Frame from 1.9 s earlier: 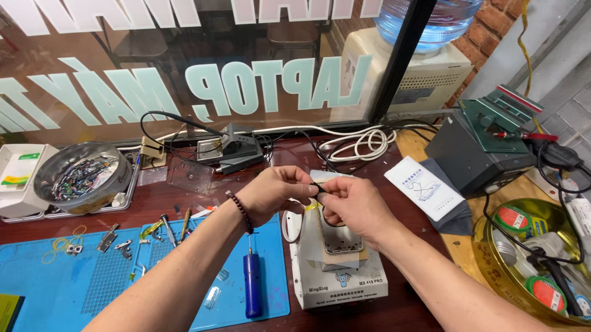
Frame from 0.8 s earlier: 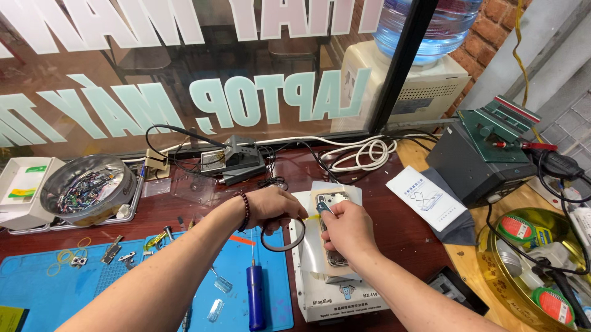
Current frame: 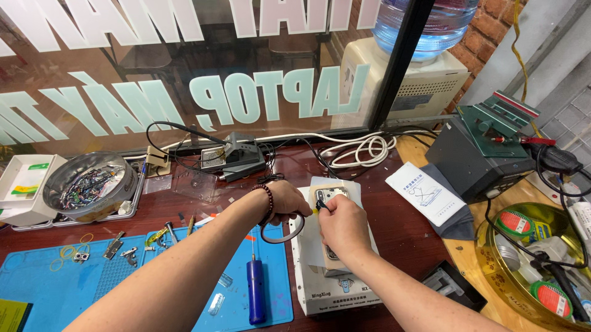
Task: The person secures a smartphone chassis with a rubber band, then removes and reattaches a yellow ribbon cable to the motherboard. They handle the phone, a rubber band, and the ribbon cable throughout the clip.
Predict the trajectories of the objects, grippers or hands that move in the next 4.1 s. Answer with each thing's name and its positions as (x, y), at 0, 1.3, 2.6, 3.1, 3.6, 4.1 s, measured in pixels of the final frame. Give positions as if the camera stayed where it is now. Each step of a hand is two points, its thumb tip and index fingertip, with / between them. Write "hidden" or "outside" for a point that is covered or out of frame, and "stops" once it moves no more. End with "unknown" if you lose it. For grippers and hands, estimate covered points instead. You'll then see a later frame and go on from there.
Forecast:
roll of amber tape: (282, 224) (289, 275) (310, 273) (320, 274) (305, 269) (302, 263)
dark razor blade: (321, 206) (383, 263) hidden hidden hidden hidden
left hand: (311, 214)/(301, 215) (314, 257)/(309, 262) (334, 249)/(332, 252) (345, 247)/(339, 253) (340, 258)/(329, 263) (334, 251)/(318, 252)
right hand: (322, 211)/(324, 216) (385, 262)/(388, 261) (352, 234)/(346, 236) (354, 241)/(353, 246) (368, 242)/(369, 248) (367, 237)/(370, 242)

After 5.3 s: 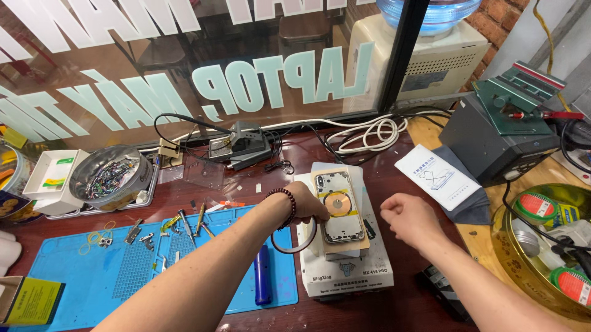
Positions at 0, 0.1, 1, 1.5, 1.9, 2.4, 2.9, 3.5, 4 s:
roll of amber tape: (294, 232) (296, 233) (301, 236) (293, 237) (289, 241) (253, 257) (241, 264) (256, 224) (257, 223)
dark razor blade: (369, 229) (369, 229) (337, 214) (345, 219) (352, 223) (359, 227) (353, 234) hidden hidden
left hand: (327, 220)/(317, 223) (327, 219)/(319, 222) (329, 223)/(319, 224) (319, 220)/(312, 226) (314, 220)/(312, 224) (272, 230)/(272, 234) (263, 233)/(262, 239) (257, 191)/(269, 195) (258, 198)/(271, 180)
right hand: (380, 213)/(383, 208) (374, 223)/(379, 212) (340, 218)/(343, 219) (323, 220)/(330, 222) (323, 223)/(329, 226) (361, 231)/(366, 233) (329, 196)/(340, 199) (280, 218)/(279, 209) (275, 197)/(266, 194)

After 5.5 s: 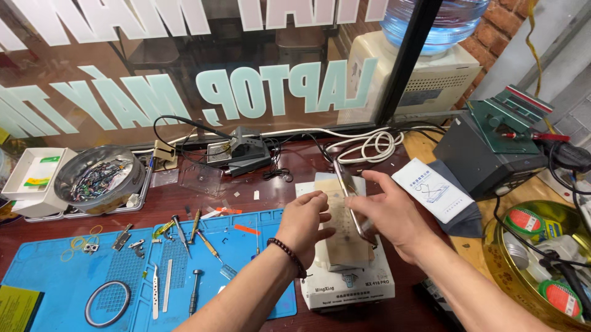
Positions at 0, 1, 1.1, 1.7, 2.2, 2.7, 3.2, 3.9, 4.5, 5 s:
smartphone chassis: (354, 203) (339, 198) (339, 199) (334, 207) (330, 209) (328, 210) (328, 210) (338, 204) (339, 197) (333, 194)
left hand: (324, 196)/(326, 194) (333, 203)/(344, 194) (335, 204)/(344, 196) (328, 202)/(330, 200) (336, 199)/(334, 191) (332, 199)/(328, 191) (322, 189)/(328, 192) (326, 209)/(337, 204) (332, 230)/(339, 226) (326, 232)/(330, 224)
right hand: (348, 198)/(361, 179) (372, 200)/(362, 181) (371, 202)/(360, 182) (364, 209)/(353, 188) (362, 211)/(351, 190) (356, 211)/(344, 193) (357, 211)/(345, 194) (365, 207)/(352, 210) (368, 206)/(354, 205) (367, 219)/(352, 216)

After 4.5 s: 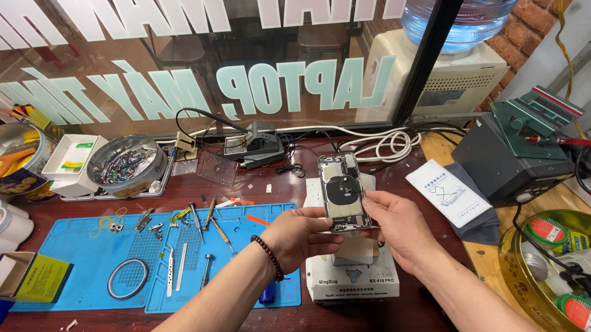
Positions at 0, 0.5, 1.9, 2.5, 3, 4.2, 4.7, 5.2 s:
smartphone chassis: (344, 192) (337, 189) (339, 182) (347, 193) (351, 200) (359, 209) (339, 191) (339, 191)
left hand: (327, 221)/(336, 217) (322, 222)/(327, 215) (329, 198)/(340, 201) (330, 203)/(340, 193) (331, 211)/(341, 202) (353, 221)/(349, 216) (271, 206)/(272, 210) (123, 213)/(126, 216)
right hand: (365, 198)/(352, 197) (363, 211)/(350, 208) (367, 207)/(354, 203) (375, 218)/(361, 215) (375, 209)/(363, 206) (388, 219)/(390, 212) (306, 179)/(307, 178) (195, 178)/(201, 181)

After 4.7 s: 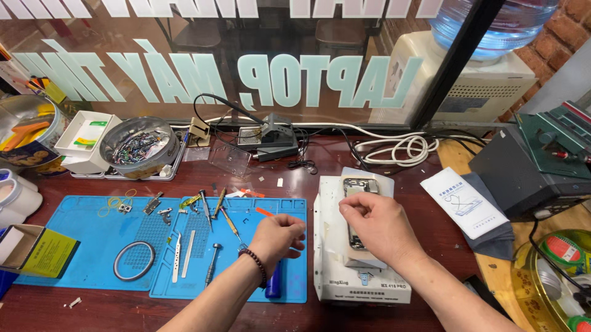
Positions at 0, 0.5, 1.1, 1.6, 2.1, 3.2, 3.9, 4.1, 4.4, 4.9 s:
smartphone chassis: (361, 210) (361, 210) (361, 210) (361, 210) (361, 210) (352, 215) (404, 187) (419, 214) (397, 228) (383, 244)
small black and silver flex cable part: (165, 214) (165, 214) (165, 214) (164, 215) (183, 210) (274, 217) (340, 213) (352, 214) (350, 215) (345, 220)
left hand: (304, 226)/(304, 230) (156, 216)/(157, 218) (130, 215)/(130, 217) (127, 209)/(122, 215) (131, 198)/(129, 199) (271, 208)/(266, 207) (327, 205)/(321, 205) (349, 208)/(344, 208) (356, 212)/(346, 213) (298, 196)/(290, 203)
right hand: (345, 209)/(344, 207) (239, 197)/(242, 198) (223, 200)/(226, 201) (222, 206)/(224, 207) (219, 207)/(220, 206) (351, 192)/(376, 175) (379, 192)/(431, 163) (399, 217)/(443, 185) (383, 233)/(417, 205) (397, 179)/(405, 174)

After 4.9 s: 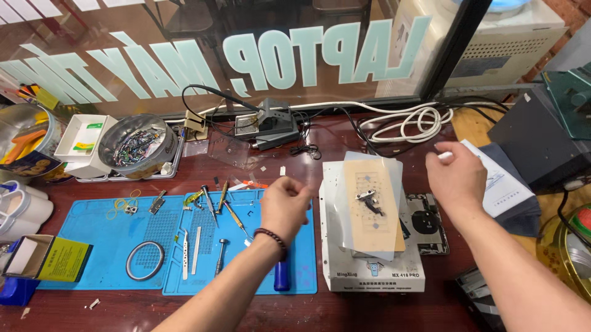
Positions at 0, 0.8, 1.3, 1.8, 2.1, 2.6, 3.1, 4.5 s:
roll of amber tape: (145, 261) (164, 235) (289, 205) (296, 213) (301, 223) (307, 211) stops
left hand: (313, 185)/(306, 194) (145, 250)/(144, 247) (216, 222)/(226, 224) (248, 218)/(256, 232) (250, 226)/(256, 240) (251, 216)/(261, 227) (262, 227)/(271, 233) (270, 241)/(287, 230)
right hand: (429, 155)/(438, 147) (265, 184)/(267, 178) (251, 189)/(247, 188) (258, 214)/(255, 206) (266, 217)/(259, 210) (271, 206)/(266, 198) (277, 213)/(271, 204) (282, 224)/(283, 210)

